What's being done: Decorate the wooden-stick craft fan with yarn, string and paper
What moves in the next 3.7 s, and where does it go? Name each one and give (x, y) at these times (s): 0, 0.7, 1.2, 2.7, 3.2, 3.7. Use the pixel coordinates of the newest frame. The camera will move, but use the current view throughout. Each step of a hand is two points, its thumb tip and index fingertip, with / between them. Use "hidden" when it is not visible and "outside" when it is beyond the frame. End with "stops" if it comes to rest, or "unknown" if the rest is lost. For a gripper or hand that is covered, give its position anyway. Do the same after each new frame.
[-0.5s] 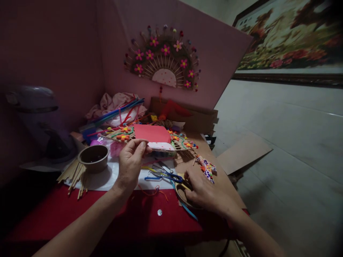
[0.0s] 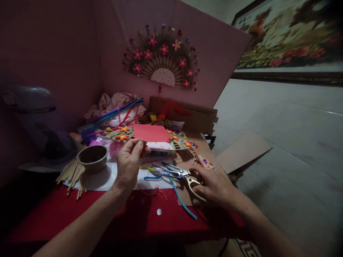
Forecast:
gold-handled scissors: (188, 181) (200, 150) (183, 139) (182, 140) (179, 141) (177, 140)
left hand: (144, 141)/(146, 142) (148, 143)/(151, 151) (154, 148)/(156, 159) unknown
right hand: (199, 185)/(190, 175) (189, 155)/(194, 145) (174, 143)/(182, 137) (172, 147)/(178, 141) stops

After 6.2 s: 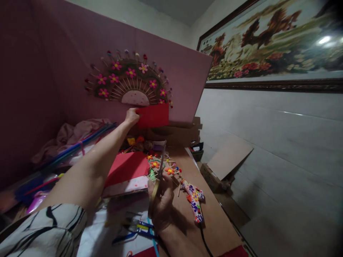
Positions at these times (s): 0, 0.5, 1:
gold-handled scissors: (158, 182) (156, 179) (161, 175)
red paper sheet with creased corner: (128, 167) (128, 167) (122, 175)
red paper sheet: (153, 116) (157, 131) (157, 131)
left hand: (143, 112)/(141, 110) (142, 118)/(140, 116) (141, 152)/(137, 149)

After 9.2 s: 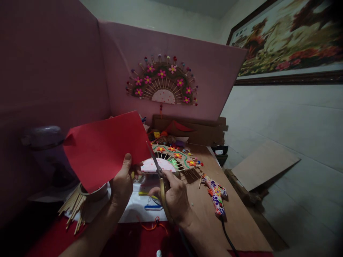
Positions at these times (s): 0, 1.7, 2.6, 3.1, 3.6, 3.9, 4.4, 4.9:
gold-handled scissors: (160, 176) (163, 176) (163, 174) (165, 174) (167, 174) (166, 174) (168, 174) (170, 174)
red paper sheet with creased corner: (107, 149) (117, 150) (120, 151) (126, 153) (129, 154) (129, 154) (133, 155) (135, 157)
left hand: (129, 153)/(136, 165) (136, 155)/(142, 170) (137, 157)/(145, 171) (141, 159)/(147, 176) (142, 161)/(149, 179) (142, 161)/(148, 178) (147, 162)/(148, 181) (148, 163)/(149, 182)
right hand: (149, 185)/(157, 178) (151, 181)/(158, 173) (150, 183)/(157, 178) (154, 179)/(159, 172) (155, 178)/(160, 174) (155, 178)/(160, 174) (160, 175)/(162, 171) (161, 175)/(162, 174)

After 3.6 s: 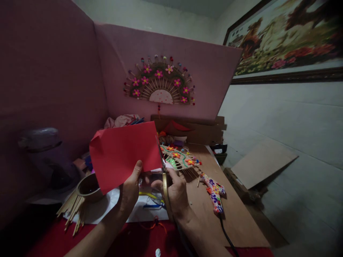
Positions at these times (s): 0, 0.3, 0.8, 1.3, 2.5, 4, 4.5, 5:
gold-handled scissors: (165, 173) (164, 174) (166, 173) (168, 173) (171, 172) (184, 166) (175, 159) (193, 195)
red paper sheet with creased corner: (126, 154) (127, 154) (131, 156) (133, 157) (139, 159) (127, 154) (122, 153) (104, 152)
left hand: (140, 161)/(147, 179) (140, 161)/(146, 178) (144, 162)/(146, 180) (146, 163)/(147, 182) (149, 167)/(149, 187) (141, 160)/(148, 175) (138, 159)/(142, 168) (126, 155)/(130, 163)
right hand: (153, 177)/(158, 173) (153, 177)/(158, 173) (157, 175)/(160, 171) (159, 174)/(160, 173) (163, 173)/(162, 170) (179, 167)/(176, 164) (164, 159)/(170, 156) (187, 205)/(180, 188)

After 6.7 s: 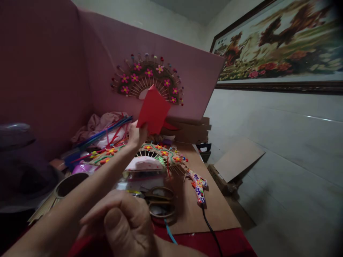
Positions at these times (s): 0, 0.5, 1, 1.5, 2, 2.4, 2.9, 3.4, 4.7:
red paper sheet with creased corner: hidden (167, 115) (168, 125) stops
thin red paper strip: (168, 171) (168, 171) (168, 171) (168, 171) (170, 176) (156, 163) (152, 164) (152, 163) (158, 158)

